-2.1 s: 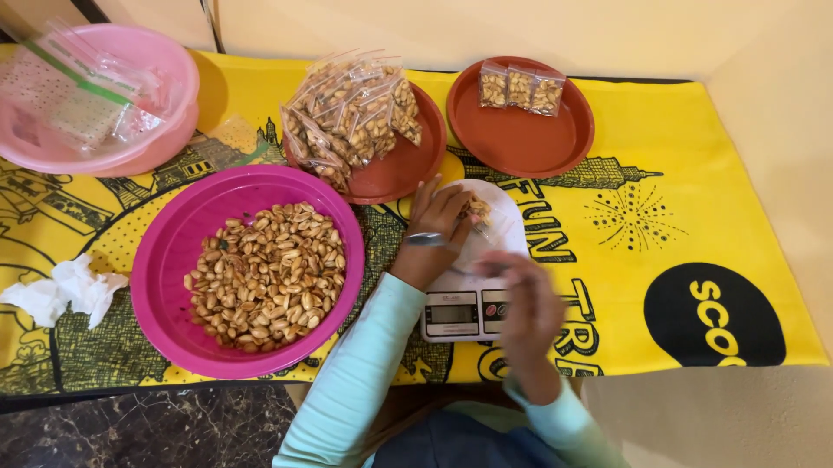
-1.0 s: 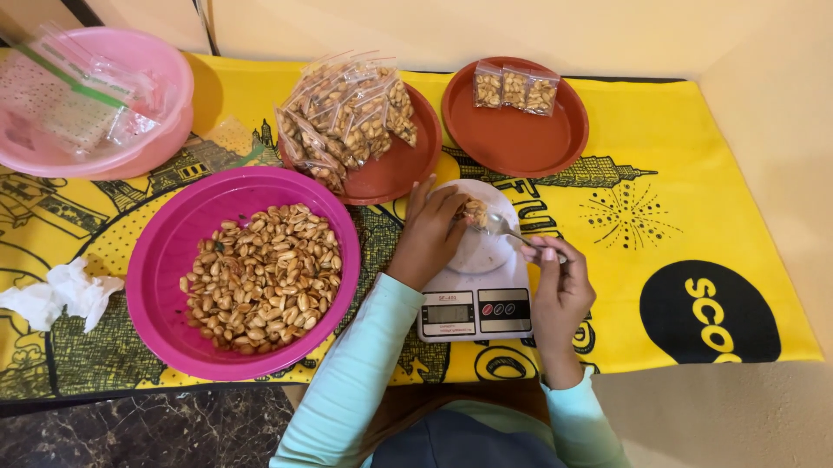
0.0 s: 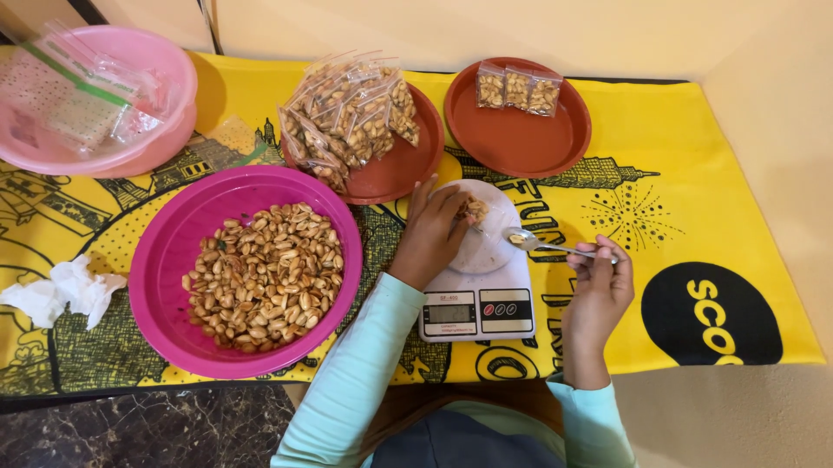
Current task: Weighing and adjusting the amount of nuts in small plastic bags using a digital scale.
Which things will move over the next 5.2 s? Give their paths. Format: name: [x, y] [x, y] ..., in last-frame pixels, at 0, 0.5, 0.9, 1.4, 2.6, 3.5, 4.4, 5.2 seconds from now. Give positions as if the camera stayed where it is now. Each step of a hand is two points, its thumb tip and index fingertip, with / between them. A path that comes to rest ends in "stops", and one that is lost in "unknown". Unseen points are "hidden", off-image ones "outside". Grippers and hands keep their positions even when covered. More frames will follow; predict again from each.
metal spoon: [553, 247] [563, 255] [496, 254] [340, 287] [548, 246] [517, 236] [543, 241] [545, 261]
right hand: [608, 253]/[598, 238] [624, 259]/[614, 243] [563, 259]/[551, 239] [376, 321]/[359, 305] [598, 255]/[588, 241] [548, 250]/[540, 237] [595, 249]/[584, 234] [613, 267]/[598, 250]

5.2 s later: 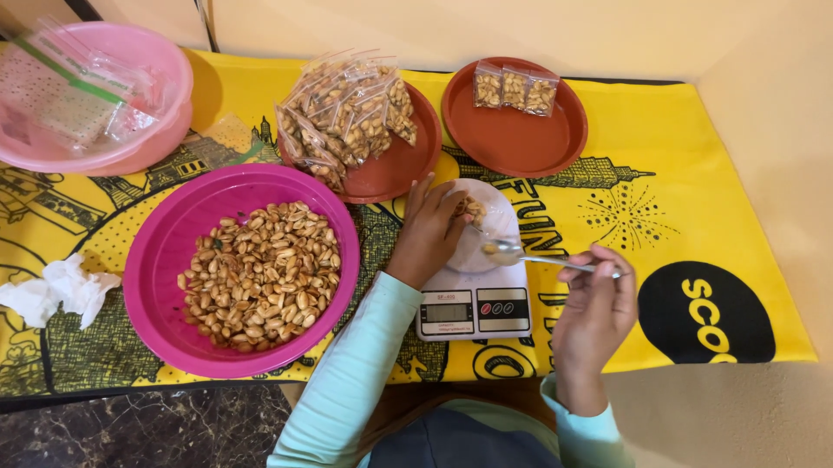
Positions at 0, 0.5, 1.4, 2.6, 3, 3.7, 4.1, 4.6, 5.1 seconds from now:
metal spoon: [544, 260] [348, 322] [556, 250] [521, 241] [511, 243] [528, 242] [525, 244] [517, 244] [528, 243]
right hand: [611, 266]/[597, 249] [396, 350]/[378, 338] [611, 260]/[602, 248] [566, 252]/[558, 238] [542, 261]/[535, 247] [573, 251]/[563, 239] [562, 261]/[553, 249] [560, 259]/[548, 245] [576, 254]/[564, 240]

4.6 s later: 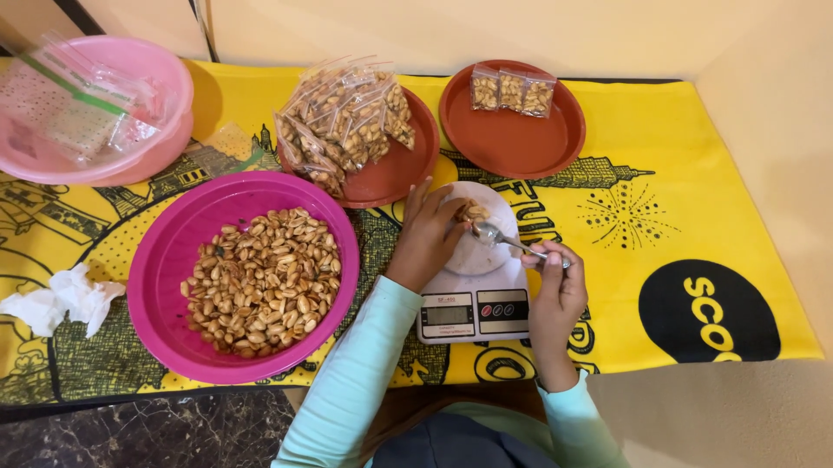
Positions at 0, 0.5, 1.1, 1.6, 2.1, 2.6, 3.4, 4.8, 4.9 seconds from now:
metal spoon: [515, 244] [527, 243] [564, 258] [532, 264] [329, 300] [303, 313] stops
left hand: [468, 224]/[464, 201] [468, 223]/[463, 201] [467, 217]/[461, 196] [467, 218]/[461, 196] [463, 218]/[463, 200] [467, 224]/[479, 212] [468, 225]/[475, 206] [461, 207]/[458, 200] [461, 208]/[458, 200]
right hand: [558, 259]/[546, 245] [574, 253]/[562, 240] [620, 267]/[608, 254] [593, 276]/[581, 259] [364, 326]/[344, 315] [343, 349]/[318, 341] [480, 240]/[497, 221] [479, 208]/[474, 192] [476, 205]/[473, 192]

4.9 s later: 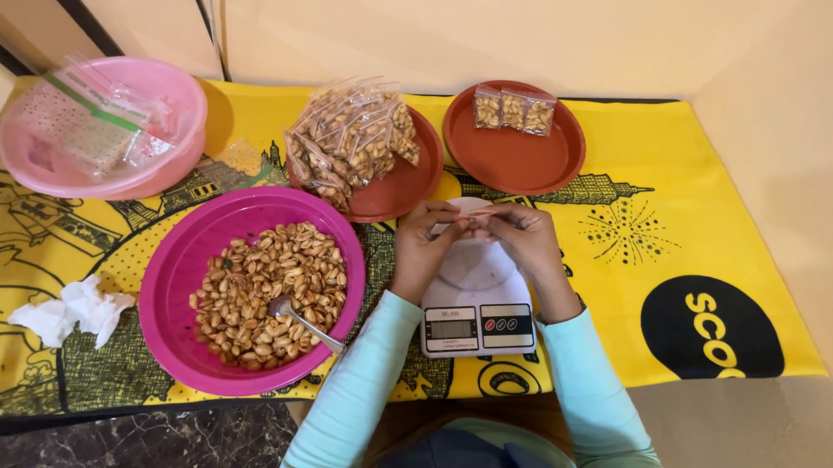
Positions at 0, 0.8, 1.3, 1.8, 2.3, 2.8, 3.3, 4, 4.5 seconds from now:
left hand: [465, 222]/[462, 215] [471, 223]/[468, 218] [469, 222]/[466, 219] [463, 217]/[461, 216] [475, 227]/[470, 222] [468, 223]/[467, 218] [465, 220]/[462, 215] [478, 234]/[466, 210] [471, 226]/[466, 208]

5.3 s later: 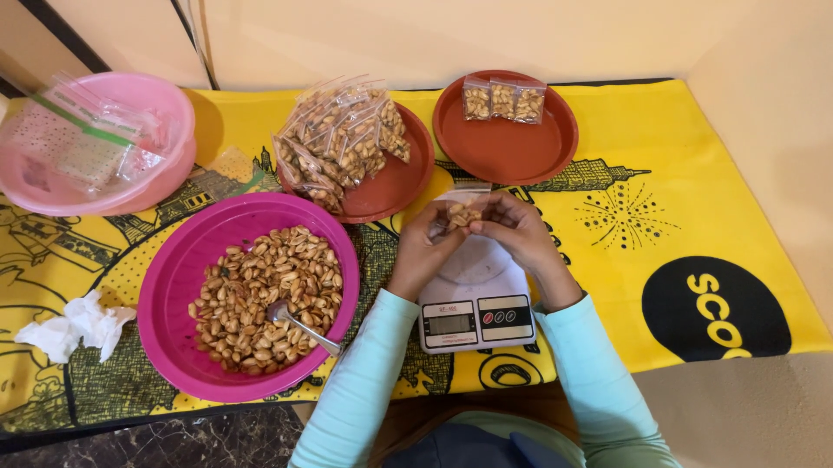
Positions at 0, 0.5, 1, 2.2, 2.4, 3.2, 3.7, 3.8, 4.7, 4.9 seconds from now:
left hand: [474, 229]/[464, 206] [469, 224]/[458, 198] [473, 222]/[465, 224] [482, 228]/[466, 208] [474, 224]/[465, 208] [460, 214]/[448, 197] [470, 224]/[445, 186] [466, 225]/[444, 186] [462, 224]/[446, 195] [461, 217]/[452, 203]
right hand: [466, 227]/[470, 203] [473, 224]/[481, 198] [473, 221]/[486, 199] [476, 217]/[477, 215] [475, 215]/[476, 216] [469, 213]/[467, 209] [477, 214]/[483, 201] [473, 216]/[482, 197] [466, 226]/[470, 210] [467, 222]/[467, 214]

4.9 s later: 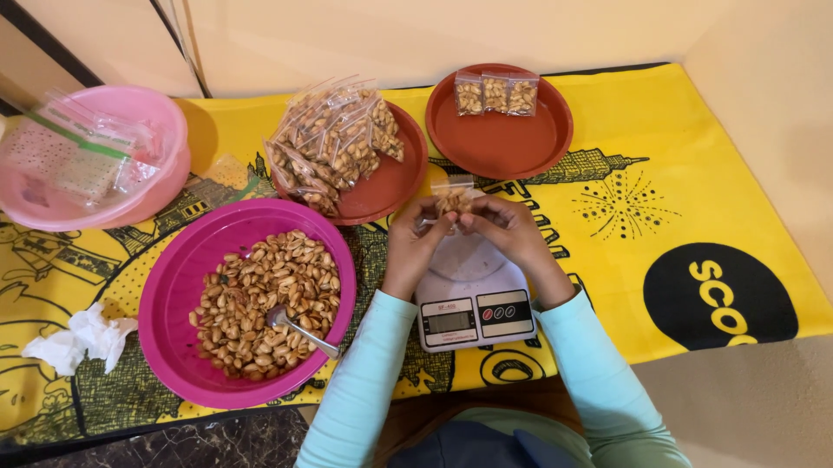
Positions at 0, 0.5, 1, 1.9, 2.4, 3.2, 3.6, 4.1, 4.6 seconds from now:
small zip bag of peanuts: [456, 203] [469, 214] [469, 213] [457, 206] [460, 209] [454, 206] [452, 195] [460, 206] [462, 215]
left hand: [456, 213]/[447, 199] [467, 225]/[457, 201] [467, 224]/[456, 200] [472, 229]/[460, 208] [466, 223]/[458, 203] [459, 220]/[442, 203] stops
right hand: [461, 218]/[461, 210] [465, 220]/[467, 210] [476, 222]/[469, 209] [470, 208]/[473, 194] [468, 220]/[471, 201] [466, 230]/[468, 198] [472, 212]/[472, 193] [471, 221]/[476, 198] [465, 222]/[470, 211]

